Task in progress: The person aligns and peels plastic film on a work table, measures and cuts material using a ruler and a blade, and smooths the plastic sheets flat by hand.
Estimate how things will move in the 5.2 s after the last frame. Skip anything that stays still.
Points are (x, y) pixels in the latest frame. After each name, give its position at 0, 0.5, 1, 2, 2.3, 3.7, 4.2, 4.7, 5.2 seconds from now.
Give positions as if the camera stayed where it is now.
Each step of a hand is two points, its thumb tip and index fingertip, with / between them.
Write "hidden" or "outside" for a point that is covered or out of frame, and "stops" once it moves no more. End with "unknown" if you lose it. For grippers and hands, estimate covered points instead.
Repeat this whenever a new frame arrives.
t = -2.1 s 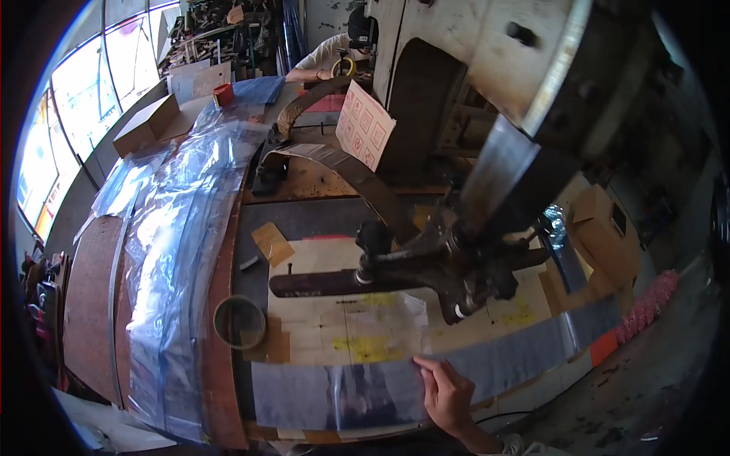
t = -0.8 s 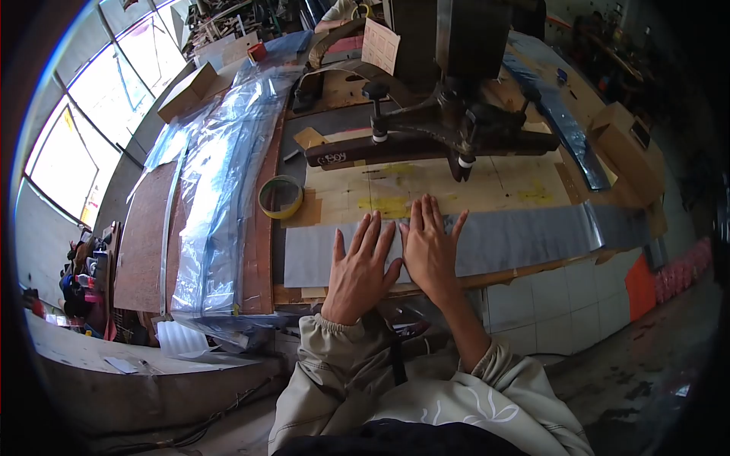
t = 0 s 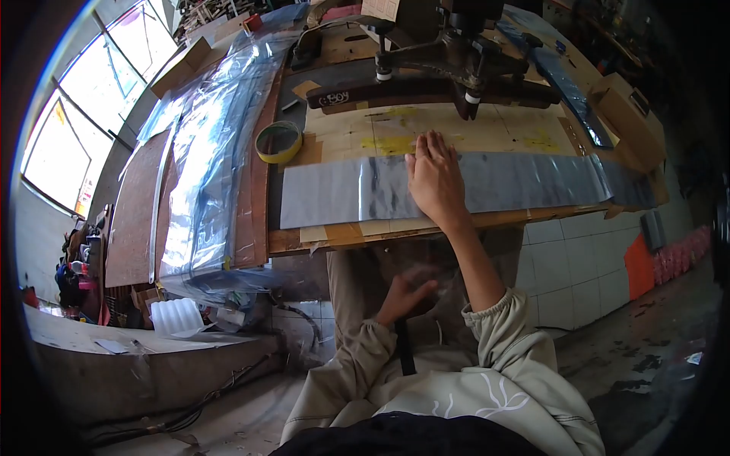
left hand: (435, 284)/(431, 263) (416, 312)/(420, 276) (405, 224)/(391, 179) (400, 225)/(397, 183) (393, 221)/(391, 179) (394, 219)/(396, 180) (400, 220)/(403, 185) (401, 226)/(403, 196) (404, 240)/(407, 214)
right hand: (408, 156)/(423, 136) (421, 159)/(433, 135) (423, 183)/(434, 158) (421, 185)/(433, 157) (422, 181)/(430, 152) stops

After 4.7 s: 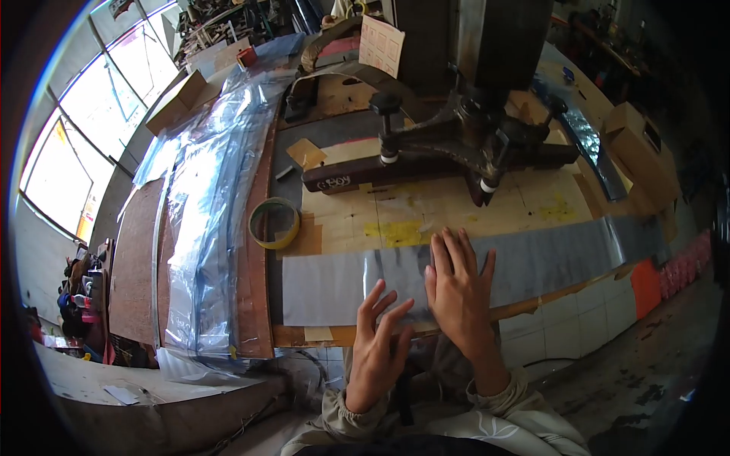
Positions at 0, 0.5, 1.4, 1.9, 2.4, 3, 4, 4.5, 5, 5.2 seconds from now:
left hand: (408, 329)/(411, 303) (411, 340)/(414, 320) (412, 328)/(405, 303) (407, 326)/(405, 304) (409, 328)/(404, 305) (407, 326)/(404, 307) (406, 329)/(404, 309) (407, 329)/(404, 309) (409, 331)/(406, 306) (421, 336)/(407, 304)
right hand: (429, 270)/(438, 239) (430, 270)/(438, 238) (444, 295)/(442, 282) (443, 299)/(442, 288) stops

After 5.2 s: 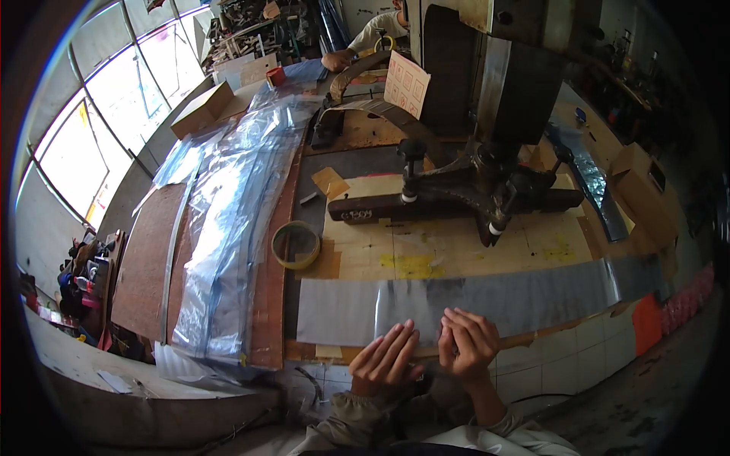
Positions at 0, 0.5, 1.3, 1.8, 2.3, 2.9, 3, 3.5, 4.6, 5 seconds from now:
clear plastic film sheet: (427, 340) (423, 352) (444, 352) (434, 357) (427, 339) (421, 336) (421, 337) (421, 339) (433, 329) (427, 321)
left hand: (424, 359)/(414, 330) (421, 357)/(420, 336) (448, 341)/(444, 327) (402, 386)/(412, 367) (416, 379)/(420, 368) (418, 379)/(420, 369) (417, 378)/(419, 369) (418, 378)/(420, 366) (397, 294)/(408, 278) (398, 284)/(413, 267)
right hand: (448, 326)/(448, 321) (423, 365)/(431, 331) (453, 335)/(455, 323) (444, 426)/(446, 413) (451, 304)/(454, 276) (451, 297)/(440, 269) (451, 298)/(439, 276) (435, 346)/(442, 313) (469, 280)/(457, 264) (432, 258)/(429, 242)

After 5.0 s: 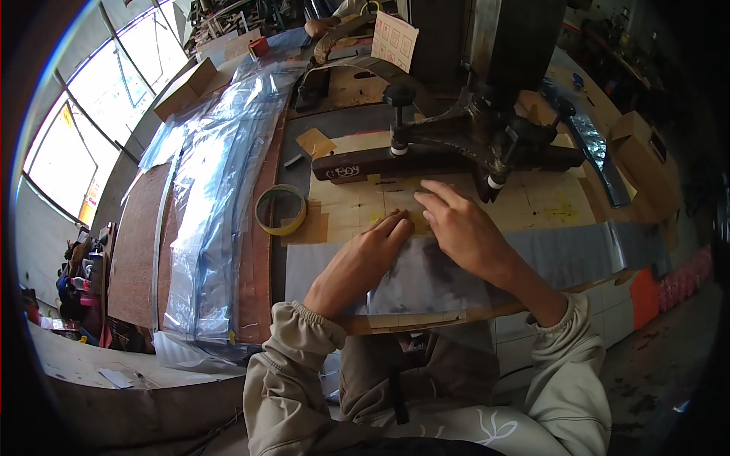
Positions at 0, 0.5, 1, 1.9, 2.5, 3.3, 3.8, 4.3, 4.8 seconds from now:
clear plastic film sheet: (424, 285) (412, 278) (411, 278) (415, 274) stops
left hand: (391, 245)/(407, 226) (389, 248)/(405, 227) (394, 250)/(408, 227) (398, 246)/(407, 224) (399, 246)/(407, 225) (395, 240)/(406, 217) (398, 242)/(405, 219) (407, 243)/(408, 220) (400, 241)/(406, 221)
right hand: (427, 214)/(423, 198) (421, 220)/(412, 201) (411, 218)/(411, 198) (408, 216)/(414, 200) (411, 217)/(415, 194) (414, 211)/(414, 187) stops

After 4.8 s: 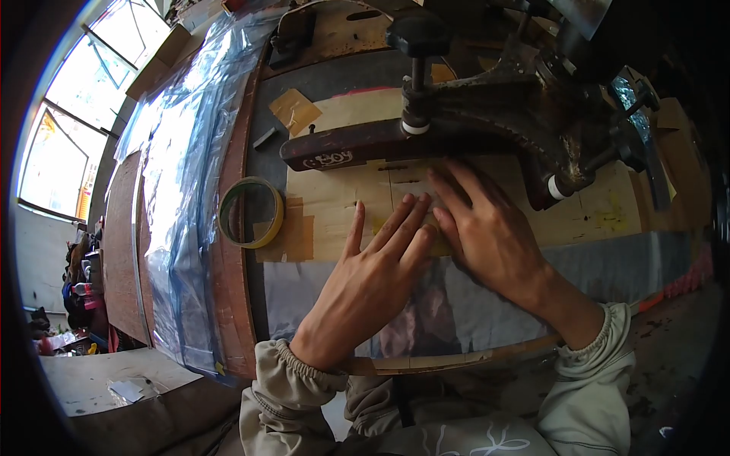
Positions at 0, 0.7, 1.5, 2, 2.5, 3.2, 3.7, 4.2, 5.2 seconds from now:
left hand: (414, 260)/(423, 230) (411, 256)/(419, 230) (406, 253)/(418, 228) stops
right hand: (438, 210)/(438, 173) (437, 230)/(448, 191) stops

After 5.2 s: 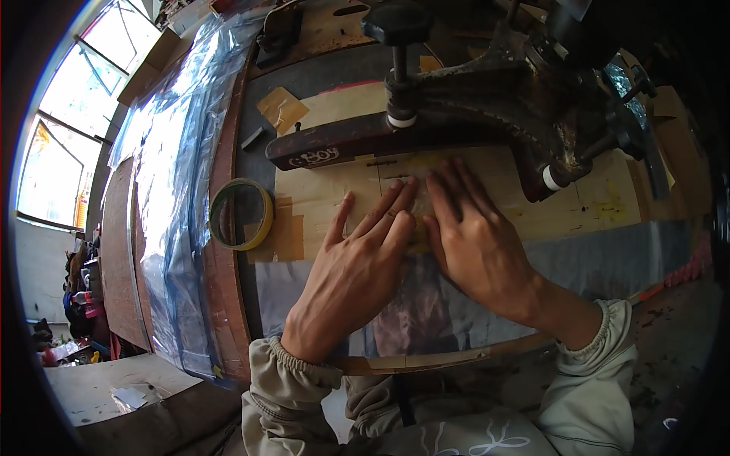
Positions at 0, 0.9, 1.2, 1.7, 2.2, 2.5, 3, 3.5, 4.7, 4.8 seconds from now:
left hand: (390, 247)/(401, 222) (400, 344)/(415, 304) (417, 361)/(429, 340) (425, 373)/(427, 342) (423, 367)/(428, 337) stops
right hand: (427, 220)/(437, 178) (439, 327)/(448, 283) (438, 356)/(452, 321) (449, 356)/(451, 321) stops

